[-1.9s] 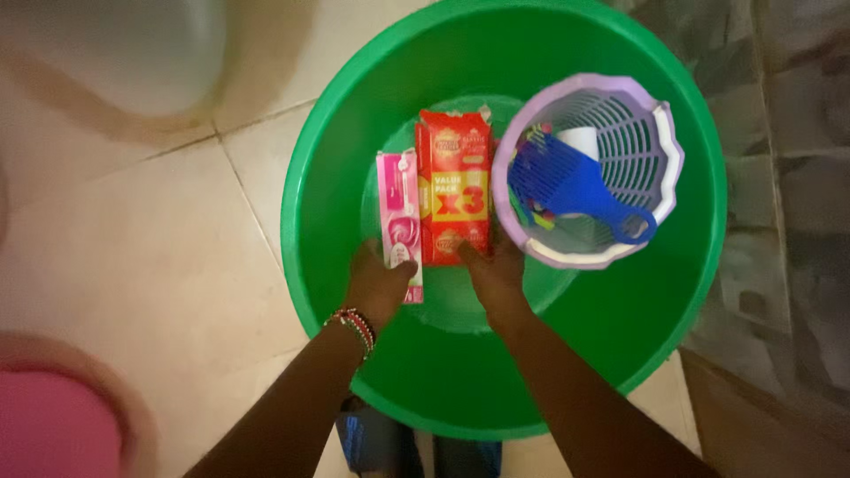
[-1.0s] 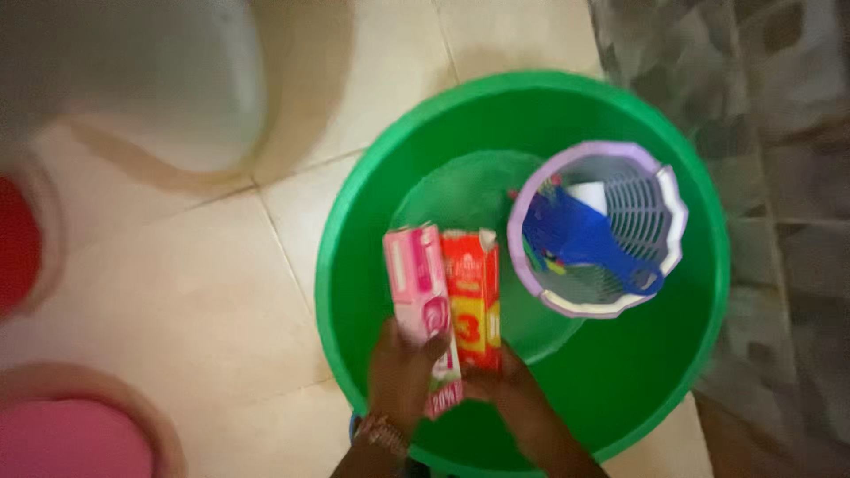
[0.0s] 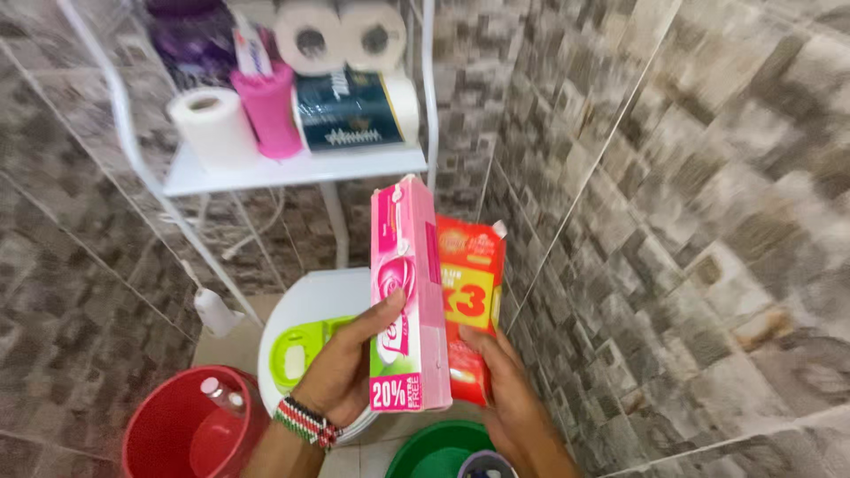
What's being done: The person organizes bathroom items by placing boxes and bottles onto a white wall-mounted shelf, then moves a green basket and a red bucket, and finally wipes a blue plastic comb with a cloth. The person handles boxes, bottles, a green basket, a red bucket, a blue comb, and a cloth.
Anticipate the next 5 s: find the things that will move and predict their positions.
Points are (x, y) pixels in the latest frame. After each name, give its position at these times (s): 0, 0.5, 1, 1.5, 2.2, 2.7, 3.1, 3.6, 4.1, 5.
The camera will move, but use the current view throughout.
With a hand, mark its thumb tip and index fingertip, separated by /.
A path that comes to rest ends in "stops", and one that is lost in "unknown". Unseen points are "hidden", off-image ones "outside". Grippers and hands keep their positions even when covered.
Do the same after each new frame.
pink Fem carton: (408, 295) (271, 287) (191, 204) (201, 66) (207, 45) (203, 58) (206, 56) (230, 44) (201, 15) (394, 110)
red x3 soap value pack: (467, 303) (353, 298) (194, 230) (359, 13) outside (341, 10) outside outside stops
left hand: (397, 298)/(426, 299) (247, 284)/(305, 296) (174, 199)/(248, 226) (211, 71)/(237, 106) (223, 35)/(252, 66) (216, 44)/(243, 78) (215, 37)/(247, 74) (255, 16)/(278, 61) outside/(208, 3) (214, 56)/(243, 66)
right hand: (466, 329)/(456, 309) (421, 278)/(468, 196) (285, 238)/(241, 190) (421, 38)/outside (371, 22)/outside (339, 53)/(346, 13) (323, 75)/(333, 0) (289, 61)/outside (230, 64)/outside (419, 131)/(412, 102)

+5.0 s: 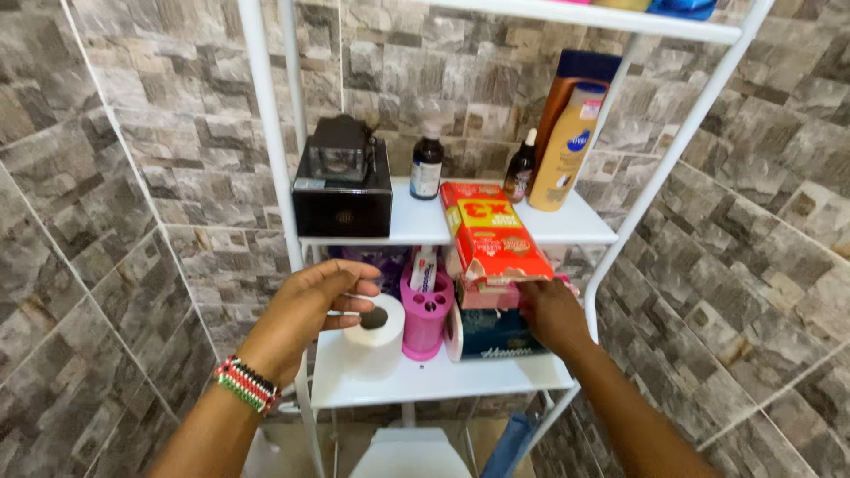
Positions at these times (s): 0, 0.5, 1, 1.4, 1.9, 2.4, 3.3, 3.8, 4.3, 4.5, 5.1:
red x3 soap value pack: (491, 231) (492, 229) (487, 242) (484, 334) (499, 300) (513, 199) (452, 170) (460, 188) stops
small dark medicine bottle with white cap: (426, 163) (426, 163) (426, 163) (426, 163) (426, 163) (428, 175) (408, 193) (406, 196) (404, 198) (403, 196) (405, 189)
left hand: (347, 274)/(374, 280) (452, 233)/(459, 251) (472, 236)/(473, 247) (456, 316)/(463, 323) (486, 244)/(473, 273) (444, 143)/(456, 116) (417, 149)/(421, 136) (429, 144)/(436, 134) (414, 162)/(416, 154) (409, 153)/(410, 148) (406, 158)/(409, 150)
right hand: (524, 312)/(518, 279) (543, 251)/(539, 254) (536, 271)/(524, 248) (543, 378)/(533, 247) (539, 375)/(531, 260) (519, 266)/(568, 212) (430, 216)/(483, 191) (546, 247)/(546, 256) (522, 298)/(518, 283) (531, 298)/(522, 271) (511, 320)/(504, 286)

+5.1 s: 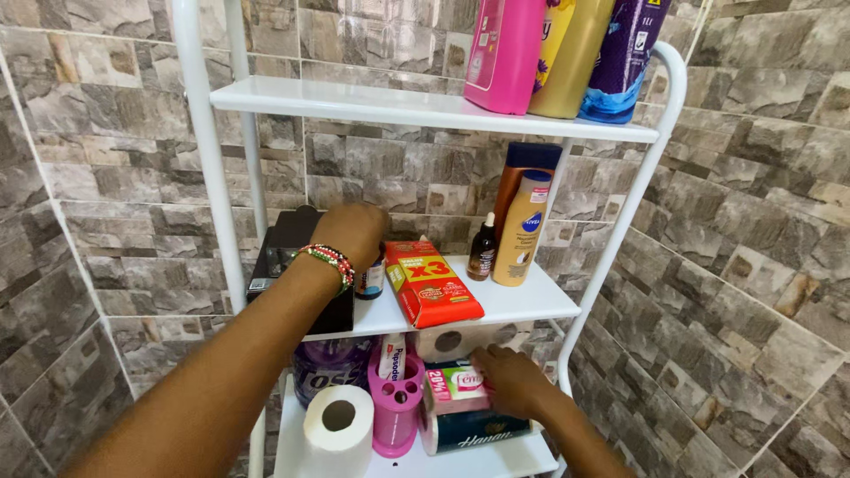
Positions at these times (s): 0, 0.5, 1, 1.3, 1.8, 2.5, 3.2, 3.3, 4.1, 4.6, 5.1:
pink Fem carton: (467, 385) (500, 302) (437, 270) (443, 268) (443, 268) (443, 268) (451, 266) (451, 266) (465, 249) stops
red x3 soap value pack: (429, 281) (429, 281) (429, 281) (424, 311) (427, 285) (434, 285) (433, 287) (434, 287) (431, 270) stops
left hand: (371, 242)/(373, 234) (368, 238)/(378, 223) (366, 238)/(380, 224) (427, 305)/(419, 292) (440, 317)/(431, 288) (427, 314)/(434, 278) (431, 329)/(441, 312) (433, 331)/(441, 315) (324, 436)/(338, 414) outside outside
right hand: (489, 403)/(479, 365) (493, 307)/(498, 265) (427, 244)/(451, 248) (487, 287)/(476, 283) (479, 319)/(487, 302) (493, 313)/(497, 300) (468, 286)/(467, 258) (474, 286)/(473, 258) (450, 388)/(443, 391) outside outside

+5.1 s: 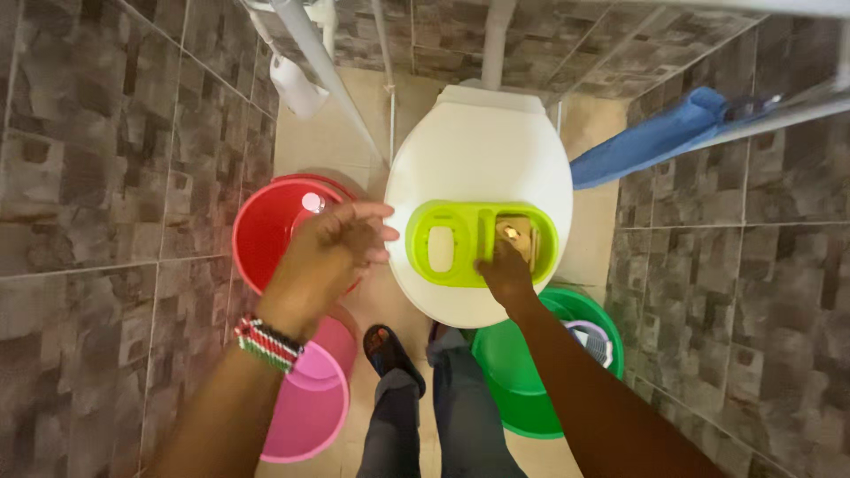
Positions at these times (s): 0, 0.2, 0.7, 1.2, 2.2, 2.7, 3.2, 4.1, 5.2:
lime green soap caddy: (481, 244) (476, 255) (428, 297) (370, 271) hidden hidden hidden hidden hidden
left hand: (368, 237)/(388, 214) (350, 270)/(366, 261) (383, 283)/(368, 242) (175, 231)/(237, 183) unknown
right hand: (480, 265)/(485, 255) (481, 268)/(482, 269) (459, 306)/(470, 301) (338, 318)/(297, 242) unknown

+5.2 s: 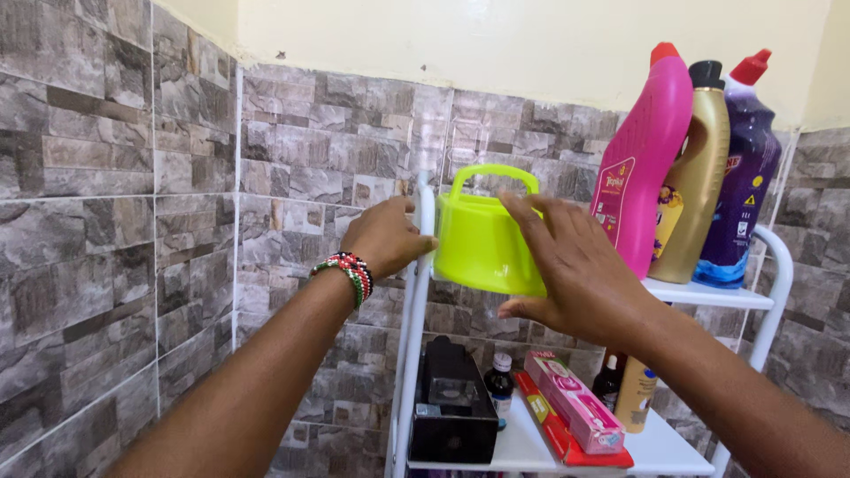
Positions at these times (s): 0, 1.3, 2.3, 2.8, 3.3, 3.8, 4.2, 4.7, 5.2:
lime green soap caddy: (491, 239) hidden hidden hidden hidden hidden hidden (554, 234) (554, 234)
Glade air freshener can: hidden outside outside outside outside outside outside outside (779, 50)
left hand: (432, 245)/(409, 211) outside outside outside outside outside outside outside/(293, 340) (529, 283)/(507, 243)
right hand: (500, 314)/(505, 192) outside outside outside outside outside outside outside (766, 122)/(782, 71)

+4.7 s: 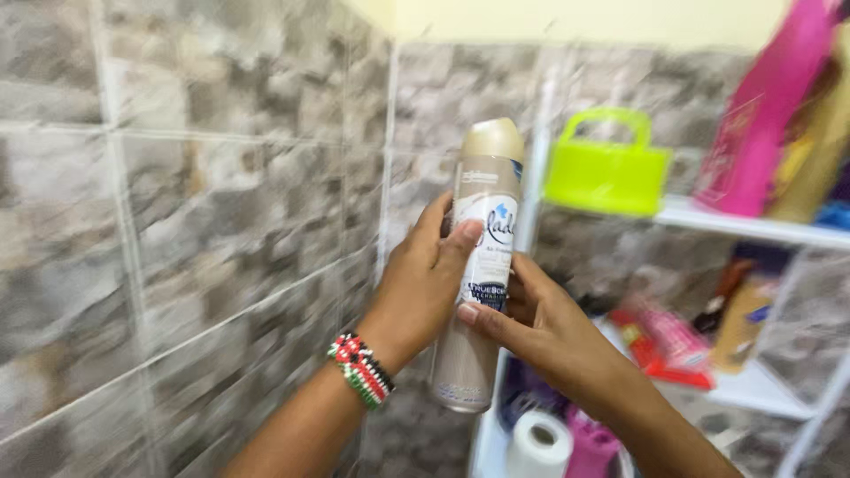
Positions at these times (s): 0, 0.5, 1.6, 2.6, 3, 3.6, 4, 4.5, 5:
Glade air freshener can: (478, 263) (777, 39) (653, 133) (703, 112) hidden hidden hidden hidden hidden
left hand: (476, 225)/(460, 193) (570, 184)/(562, 167) (589, 222)/(622, 139) (567, 263)/(569, 202) (405, 439)/(400, 411) outside outside outside outside
right hand: (468, 312)/(469, 262) (738, 92)/(776, 54) (630, 164)/(672, 139) (627, 185)/(651, 142) (451, 382)/(450, 343) outside outside outside outside

